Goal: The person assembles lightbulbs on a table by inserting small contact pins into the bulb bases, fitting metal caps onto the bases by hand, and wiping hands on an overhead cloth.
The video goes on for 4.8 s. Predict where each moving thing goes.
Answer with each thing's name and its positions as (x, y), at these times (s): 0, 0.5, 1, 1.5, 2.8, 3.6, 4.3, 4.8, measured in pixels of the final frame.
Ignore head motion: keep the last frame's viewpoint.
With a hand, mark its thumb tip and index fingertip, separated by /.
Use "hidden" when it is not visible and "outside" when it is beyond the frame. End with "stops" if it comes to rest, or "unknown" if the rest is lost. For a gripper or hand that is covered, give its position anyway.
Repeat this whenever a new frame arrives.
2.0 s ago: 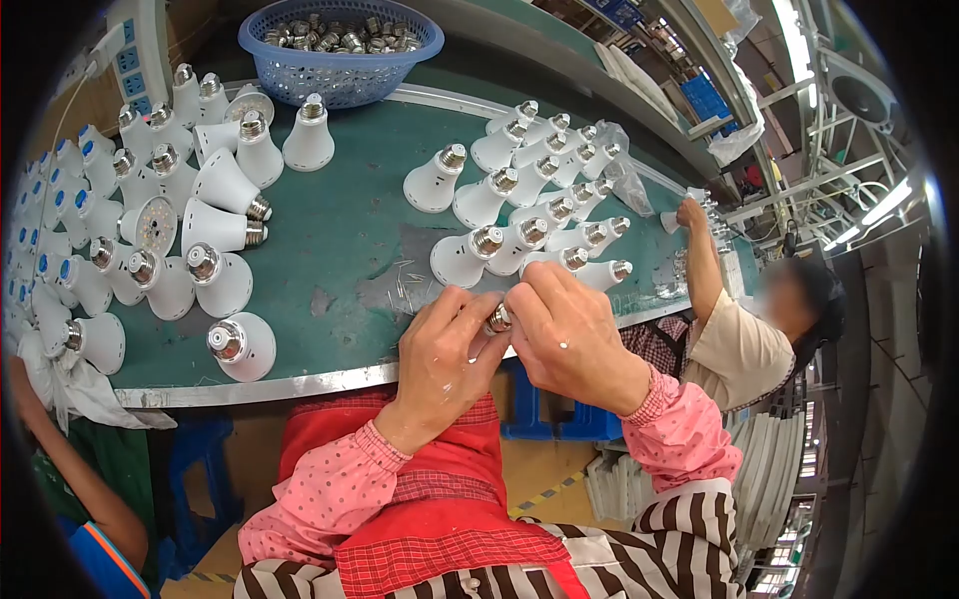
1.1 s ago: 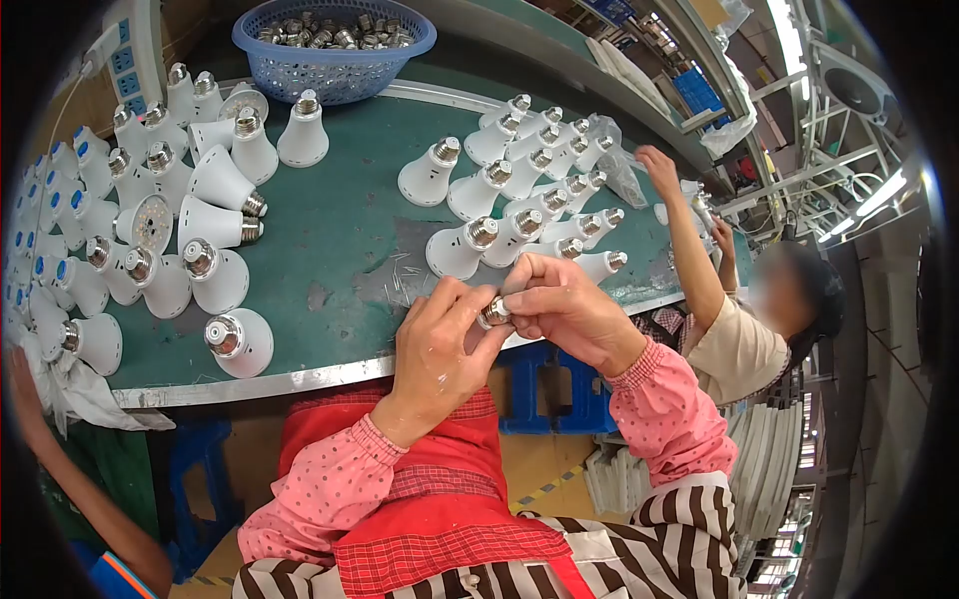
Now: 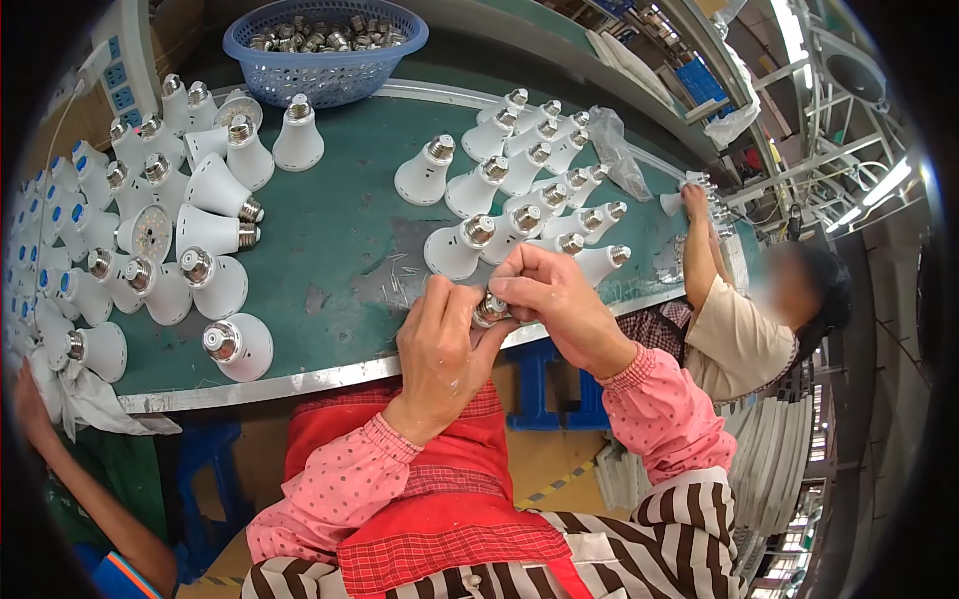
white bulb with metal cap: (481, 319) (480, 319) (479, 323) (482, 322) (542, 270) (569, 247) (601, 234) (601, 234)
white bulb with metal cap: (456, 249) (456, 249) (456, 249) (456, 249) (521, 217) (569, 208) (574, 212) hidden
white bulb with metal cap: (509, 234) (509, 234) (509, 234) (509, 234) (563, 247) (600, 246) (628, 245) (628, 245)
white bulb with metal cap: (424, 171) (424, 171) (424, 171) (424, 171) (424, 171) (424, 171) (491, 171) (553, 217)
white bulb with metal cap: (475, 187) (475, 187) (475, 187) (475, 187) (475, 187) (475, 187) (523, 209) hidden
left hand: (503, 322)/(482, 299) (506, 323)/(483, 304) (506, 323)/(482, 305) (504, 324)/(485, 301) (538, 283)/(530, 241) (576, 269)/(568, 223) (506, 195)/(486, 144) (543, 208)/(541, 158)
right hand: (495, 286)/(499, 285) (502, 297)/(499, 290) (503, 300)/(501, 291) (506, 302)/(504, 294) (575, 262)/(577, 248) (599, 270)/(602, 264) (548, 281)/(545, 257) (572, 252)/(569, 234)

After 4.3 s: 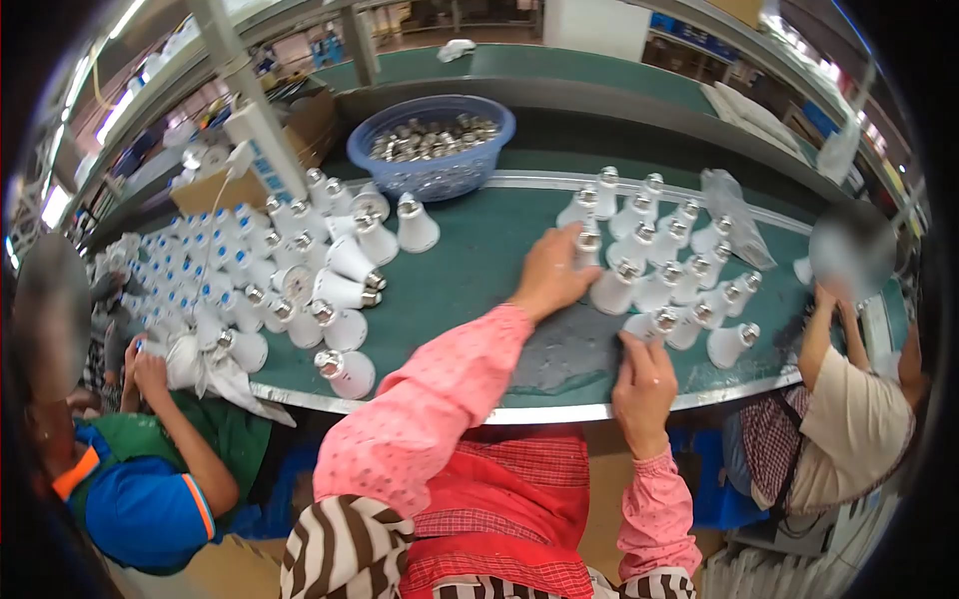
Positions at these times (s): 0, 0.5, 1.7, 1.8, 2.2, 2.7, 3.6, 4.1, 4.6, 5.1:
white bulb with metal cap: (584, 252) (632, 294) stops
white bulb with metal cap: (345, 371) (345, 371) (345, 371) (345, 371) (345, 371) (345, 371) (417, 327) (515, 316) stops
white bulb with metal cap: (340, 325) (340, 325) (340, 325) (340, 325) (340, 325) (340, 325) (434, 285) (475, 261) stops
white bulb with metal cap: (345, 292) (345, 292) (353, 273) (371, 274) (418, 328) (418, 328) (451, 337) (472, 339) (492, 323) (554, 288)
white bulb with metal cap: (354, 262) (354, 262) (376, 235) (379, 236) (445, 272) (445, 272) (462, 278) (497, 268) stops
white bulb with metal cap: (375, 238) (375, 238) hidden hidden hidden (409, 257) (430, 236) stops
white bulb with metal cap: (300, 322) (300, 322) (300, 322) (300, 322) (300, 322) (300, 322) (300, 322) (300, 322) (300, 322) (430, 314)
white bulb with metal cap: (267, 307) (267, 307) (267, 307) (267, 307) (267, 307) (267, 307) (267, 307) (267, 307) (289, 306) (393, 282)
white bulb with metal cap: (243, 347) (243, 347) (243, 347) (243, 347) (243, 347) (243, 347) (243, 347) (243, 347) (274, 352) (383, 324)
left hand: (597, 274)/(578, 225) (617, 286)/(612, 235) (365, 225)/(365, 210) (378, 227)/(374, 209) (416, 259)/(415, 215) (423, 254)/(433, 215) (434, 342)/(391, 276) (229, 341)/(188, 333) (291, 337)/(269, 299) (408, 321)/(374, 269)
right hand: (630, 359)/(626, 335) (665, 330)/(662, 311) (524, 329)/(523, 325) (524, 329)/(523, 324) (524, 329)/(523, 324) (523, 327)/(522, 324) (494, 290)/(504, 252) (494, 350)/(505, 296) (493, 331)/(507, 297) (556, 292)/(577, 264)

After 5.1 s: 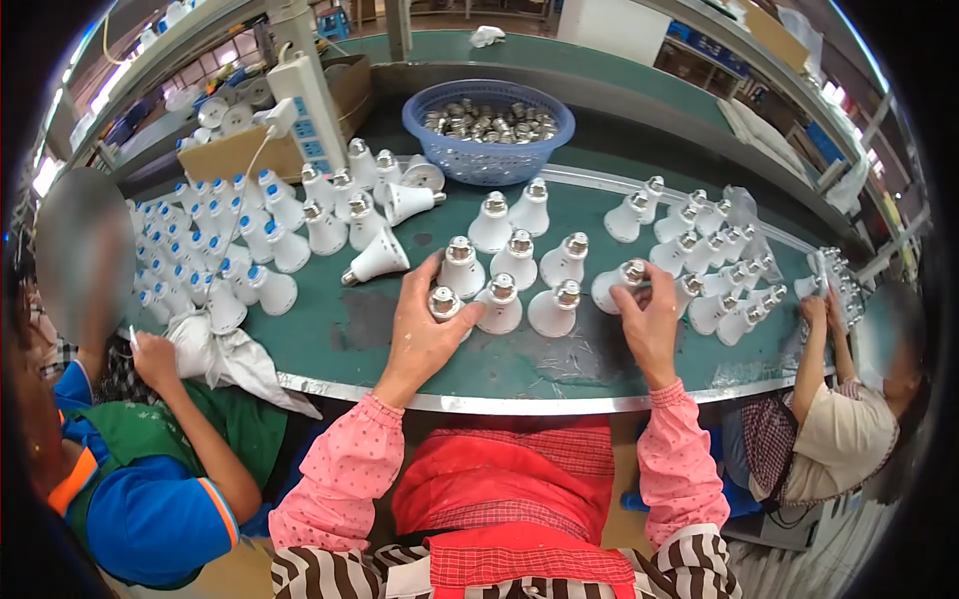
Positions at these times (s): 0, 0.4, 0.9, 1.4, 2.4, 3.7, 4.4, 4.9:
white bulb with metal cap: (617, 286) (616, 283) (596, 265) stops
white bulb with metal cap: (565, 261) (583, 249) (570, 228) stops
white bulb with metal cap: (499, 304) (525, 303) stops
white bulb with metal cap: (460, 268) (490, 266) stops
white bulb with metal cap: (447, 311) (478, 315) stops
white bulb with metal cap: (376, 259) (376, 259) (400, 284) (431, 291) stops
small metal contact pins: hidden hidden hidden hidden (580, 366) (583, 392) (589, 392) (588, 381)
left hand: (478, 310)/(440, 253) (373, 289)/(361, 253) (405, 285)/(396, 257) (409, 292)/(394, 257) (569, 377)/(567, 376) (578, 397)/(570, 403) (585, 398)/(583, 404) (585, 392)/(578, 402)
right hand: (617, 290)/(637, 265) (634, 303)/(637, 272) (628, 334)/(626, 324) (605, 349)/(610, 341) (590, 379)/(596, 369) (597, 391)/(596, 387) (599, 397)/(601, 393) (601, 390)/(604, 382)

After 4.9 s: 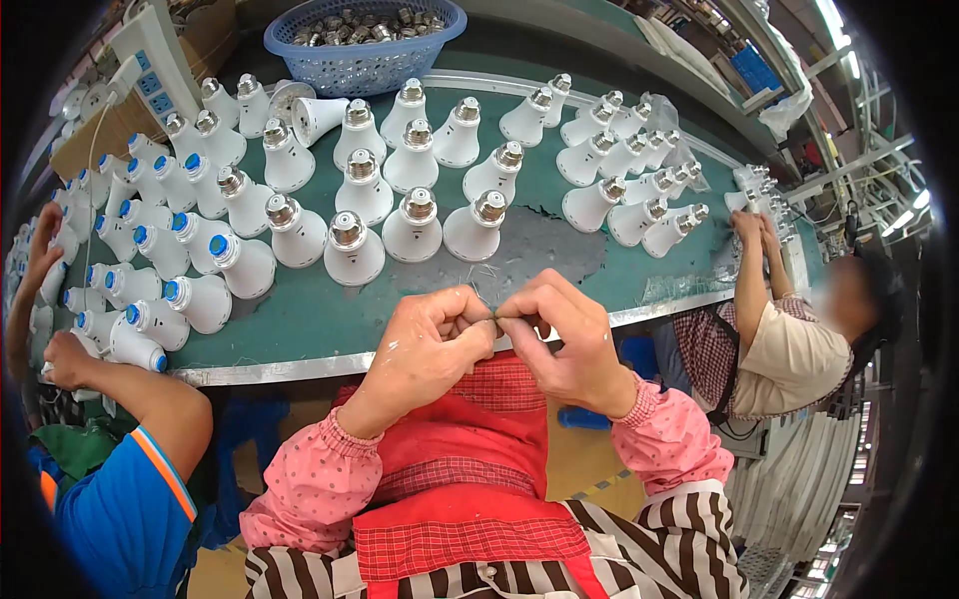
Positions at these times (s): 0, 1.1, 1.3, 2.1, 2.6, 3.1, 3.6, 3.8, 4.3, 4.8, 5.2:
left hand: (491, 328)/(484, 341) (491, 244)/(473, 187) (492, 233)/(479, 186) (492, 231)/(482, 195) (493, 234)/(482, 196) (493, 234)/(483, 196) (494, 231)/(481, 196) (495, 232)/(482, 196) (495, 232)/(483, 198) (496, 231)/(483, 197) (493, 229)/(484, 187)
right hand: (511, 323)/(514, 314) (521, 198)/(524, 192) (513, 193)/(512, 187) (510, 207)/(507, 186) (501, 197)/(508, 190) (498, 190)/(500, 190) (495, 191)/(498, 191) (502, 179)/(502, 184) (497, 184)/(498, 185) (500, 196)/(499, 191) (503, 193)/(511, 180)

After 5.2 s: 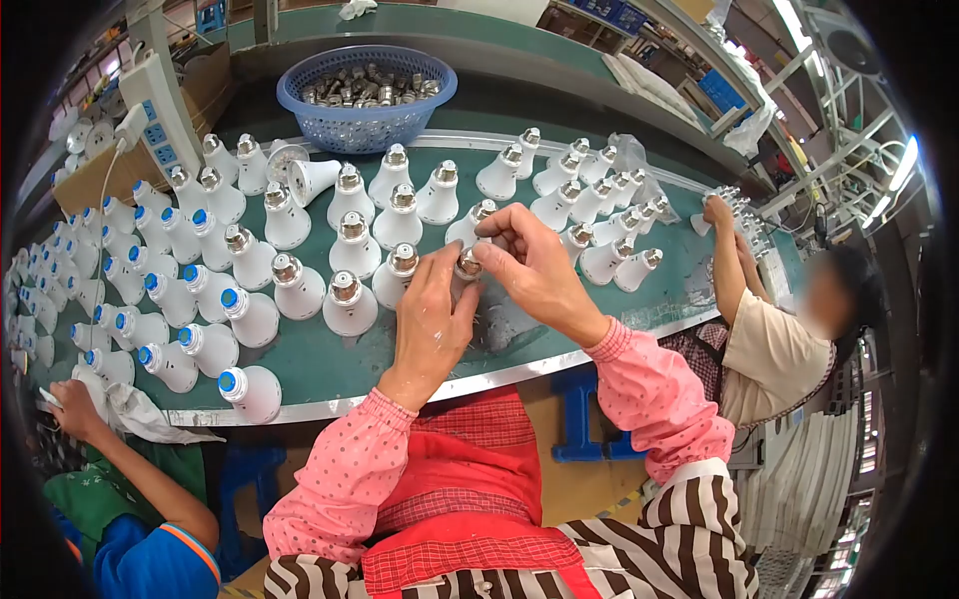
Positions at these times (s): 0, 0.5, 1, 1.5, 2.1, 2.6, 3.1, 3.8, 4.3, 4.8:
left hand: (472, 282)/(461, 245) (506, 340)/(505, 326) (459, 386)/(463, 356) (407, 408)/(401, 383) (294, 406)/(287, 363) outside outside outside outside unknown
right hand: (478, 251)/(484, 238) (490, 285)/(492, 254) (435, 348)/(427, 316) (413, 353)/(404, 340) (391, 343)/(389, 338) outside outside outside outside outside

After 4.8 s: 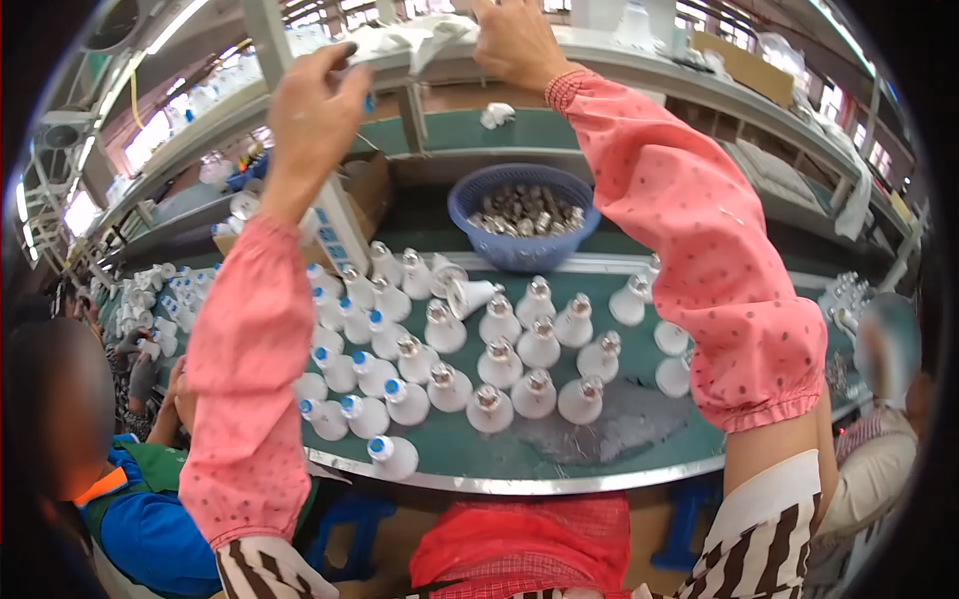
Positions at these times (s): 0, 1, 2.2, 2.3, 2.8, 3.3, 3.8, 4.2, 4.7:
white bulb with metal cap: (581, 398) (581, 398) (635, 404) (629, 399) (601, 397) (610, 396) stops
left hand: (363, 65)/(348, 49) (535, 479)/(538, 471) (554, 481)/(560, 473) (558, 482)/(564, 474) (577, 450)/(584, 426) (615, 402)/(611, 368) stops
right hand: (482, 32)/(476, 14) (455, 284)/(447, 280) (631, 418)/(654, 393) (621, 413)/(643, 388) (637, 388)/(639, 378) (629, 379)/(633, 378) (628, 376)/(628, 373) stops

